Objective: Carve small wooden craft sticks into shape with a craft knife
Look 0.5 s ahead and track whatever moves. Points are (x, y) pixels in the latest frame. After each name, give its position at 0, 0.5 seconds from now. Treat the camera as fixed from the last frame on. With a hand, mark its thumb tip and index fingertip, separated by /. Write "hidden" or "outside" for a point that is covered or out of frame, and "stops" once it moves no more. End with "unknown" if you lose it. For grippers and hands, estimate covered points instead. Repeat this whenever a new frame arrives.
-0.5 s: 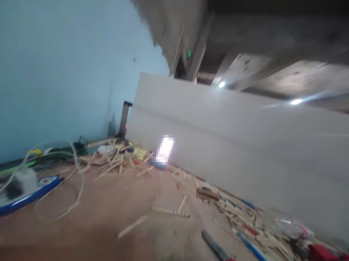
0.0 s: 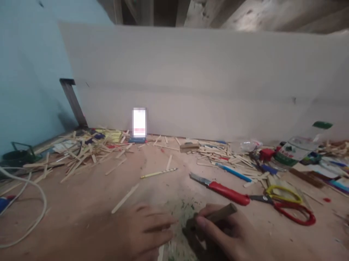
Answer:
wooden craft stick: (161, 252) outside

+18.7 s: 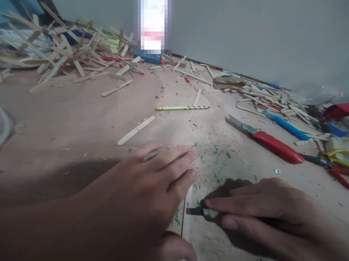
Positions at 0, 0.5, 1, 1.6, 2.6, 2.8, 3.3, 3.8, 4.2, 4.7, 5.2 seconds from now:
craft knife with wooden handle: (215, 214) (221, 207) (230, 189) (296, 216) stops
wooden craft stick: (187, 215) (188, 211) (189, 211) (179, 213) (227, 105) (228, 104) (231, 103) (240, 102) (219, 124) (223, 117) hidden
wooden craft stick: (136, 130) (136, 130) (136, 130) (131, 127) (238, 81) (237, 95) (235, 120) (245, 118) (258, 119) (259, 109) (215, 143)
left hand: (201, 248)/(197, 175) (205, 246)/(196, 174) (208, 242)/(202, 175) (131, 138)/(124, 131) unknown
right hand: (215, 222)/(197, 209) (228, 217)/(209, 206) (224, 191)/(210, 188) (171, 195)/(173, 200) (202, 114)/(200, 110) (217, 111)/(210, 114) (236, 122)/(228, 128) (238, 126)/(233, 129) (218, 146)/(221, 141) (214, 152)/(220, 148) unknown

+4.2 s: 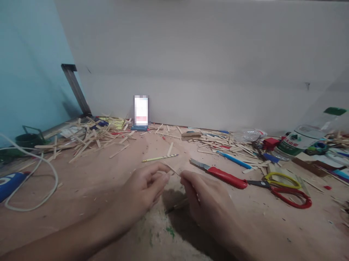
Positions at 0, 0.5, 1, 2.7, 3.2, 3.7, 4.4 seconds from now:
wooden craft stick: (173, 170) (173, 167) hidden (177, 160) (177, 161) (178, 159) (175, 161)
wooden craft stick: (174, 170) (175, 165) (175, 182) (168, 167) (170, 169) (166, 169) (171, 168)
left hand: (178, 174)/(172, 181) (181, 179)/(171, 194) (180, 185)/(173, 201) (165, 171)/(163, 174) (166, 174)/(163, 180) (166, 175)/(163, 181) (170, 181)/(166, 186)

